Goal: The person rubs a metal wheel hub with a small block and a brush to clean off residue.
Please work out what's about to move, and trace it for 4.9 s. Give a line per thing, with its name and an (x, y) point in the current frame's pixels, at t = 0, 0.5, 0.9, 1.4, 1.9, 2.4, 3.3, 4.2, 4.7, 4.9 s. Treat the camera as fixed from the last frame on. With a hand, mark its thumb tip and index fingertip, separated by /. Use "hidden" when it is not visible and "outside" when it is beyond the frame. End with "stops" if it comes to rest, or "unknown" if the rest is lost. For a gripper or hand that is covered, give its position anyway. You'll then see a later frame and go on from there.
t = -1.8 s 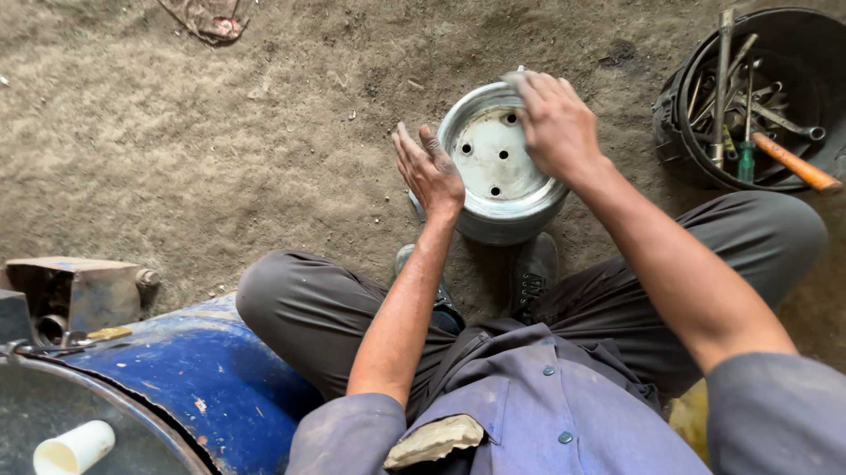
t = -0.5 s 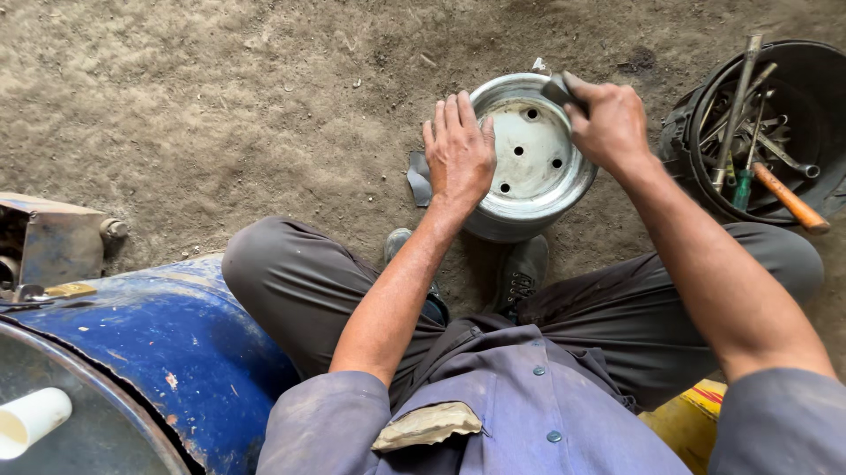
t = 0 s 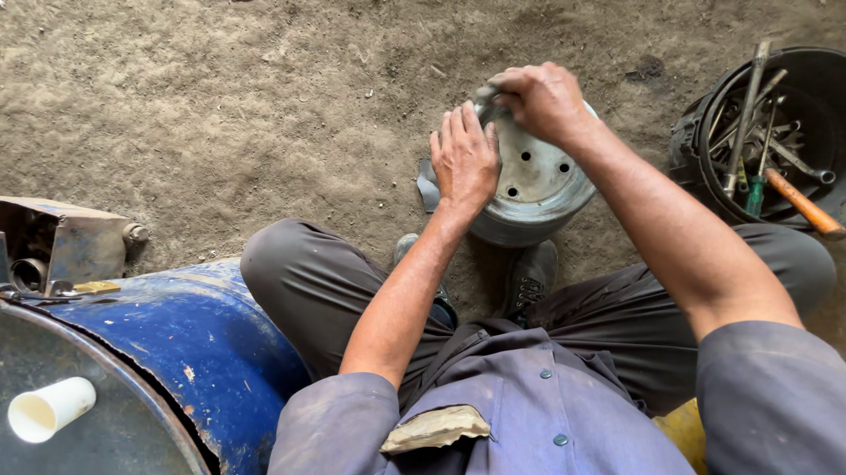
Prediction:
dark sandpaper strip: (486, 95) (526, 85) (513, 88) (537, 82) (606, 167) (609, 132) (608, 149) (604, 166) (614, 128) (613, 128)
left hand: (494, 125)/(466, 100) (495, 125)/(465, 99) (492, 125)/(466, 100) (498, 126)/(468, 102) (488, 126)/(463, 102) (478, 129)/(461, 103) (474, 131)/(460, 103) (484, 109)/(479, 95) (478, 138)/(468, 124) (479, 137)/(467, 125)
right hand: (506, 98)/(497, 85) (531, 92)/(525, 76) (514, 91)/(513, 79) (530, 89)/(531, 80) (596, 143)/(612, 146) (595, 129)/(609, 131) (595, 135)/(609, 137) (593, 156)/(602, 161) (601, 120)/(607, 125) (602, 128)/(607, 128)

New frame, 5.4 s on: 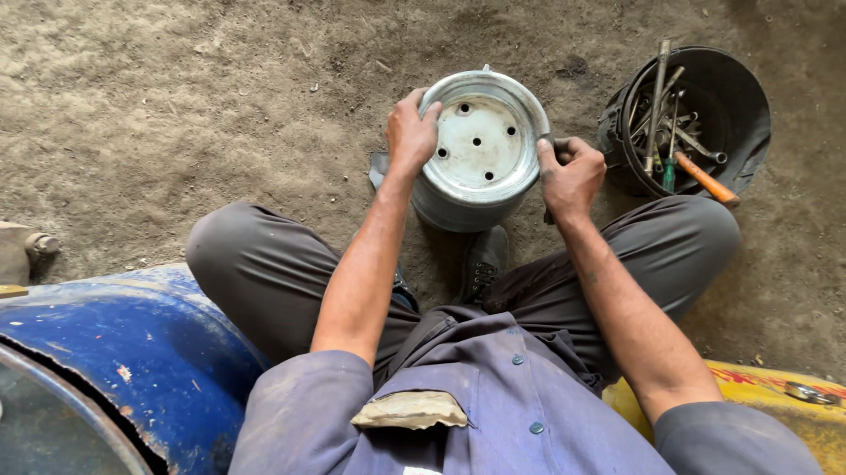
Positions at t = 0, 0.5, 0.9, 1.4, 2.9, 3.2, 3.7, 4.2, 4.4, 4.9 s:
dark sandpaper strip: (554, 149) (547, 128) (541, 107) (549, 135) (543, 128) (528, 109) (523, 125) (538, 83) (520, 54) (480, 76)
left hand: (437, 106)/(430, 92) (423, 130)/(412, 117) (418, 118)/(405, 106) (421, 112)/(413, 100) (440, 109)/(423, 89) (435, 106)/(416, 85) (516, 134)/(524, 92) (496, 97)/(496, 91) (485, 88)/(483, 84) (463, 101)/(456, 100)
right hand: (542, 141)/(547, 142) (533, 126)/(542, 128) (526, 101)/(534, 103) (537, 132)/(544, 137) (533, 124)/(546, 128) (525, 112)/(536, 111) (512, 130)/(511, 119) (701, 112)/(706, 111) (684, 133)/(701, 131) (694, 133)/(707, 130)

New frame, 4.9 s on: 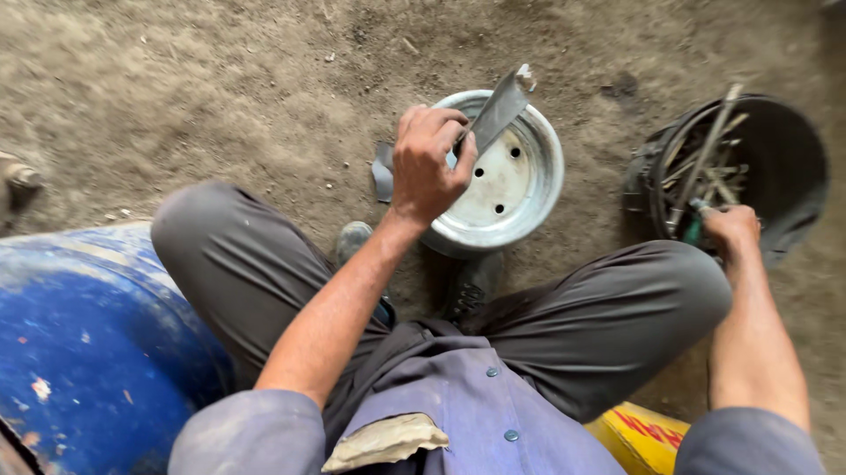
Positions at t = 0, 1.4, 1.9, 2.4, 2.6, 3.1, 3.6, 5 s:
dark sandpaper strip: (496, 113) (485, 136) stops
yellow-handled metal file: (707, 215) (593, 133) (572, 112) (574, 115) (588, 117) (571, 116) (586, 127) (607, 153)
left hand: (471, 136)/(463, 132) (460, 142)/(457, 139) (458, 144)/(456, 140) stops
right hand: (701, 207)/(715, 207) (563, 129)/(584, 140) (546, 127)/(558, 123) (550, 120)/(564, 127) (554, 130)/(574, 138) (550, 119)/(559, 125) (547, 128)/(571, 137) (572, 146)/(576, 157)

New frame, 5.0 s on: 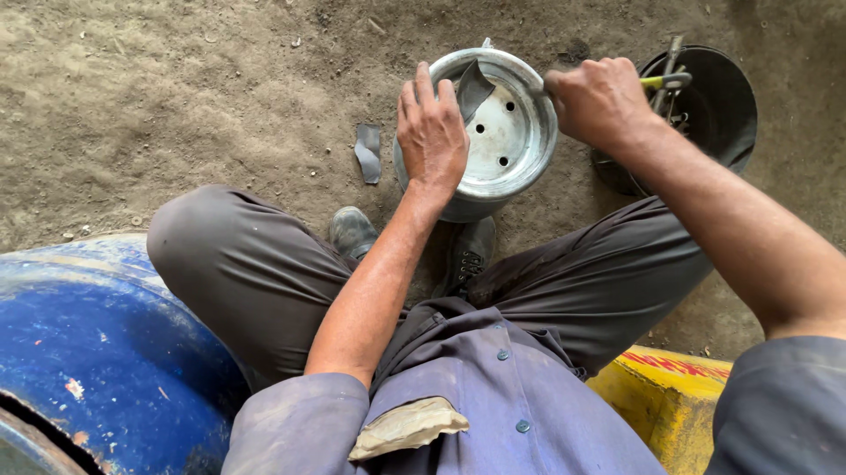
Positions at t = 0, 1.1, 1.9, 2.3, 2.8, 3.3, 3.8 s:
yellow-handled metal file: (615, 84) (620, 111) (617, 87) (621, 95) (624, 106) (627, 103) (603, 65)
right hand: (560, 89)/(563, 101) (563, 123)/(566, 115) (564, 96)/(551, 105) (570, 97)/(564, 106) (570, 109)/(559, 116) (569, 111)/(561, 116) (538, 72)/(544, 81)

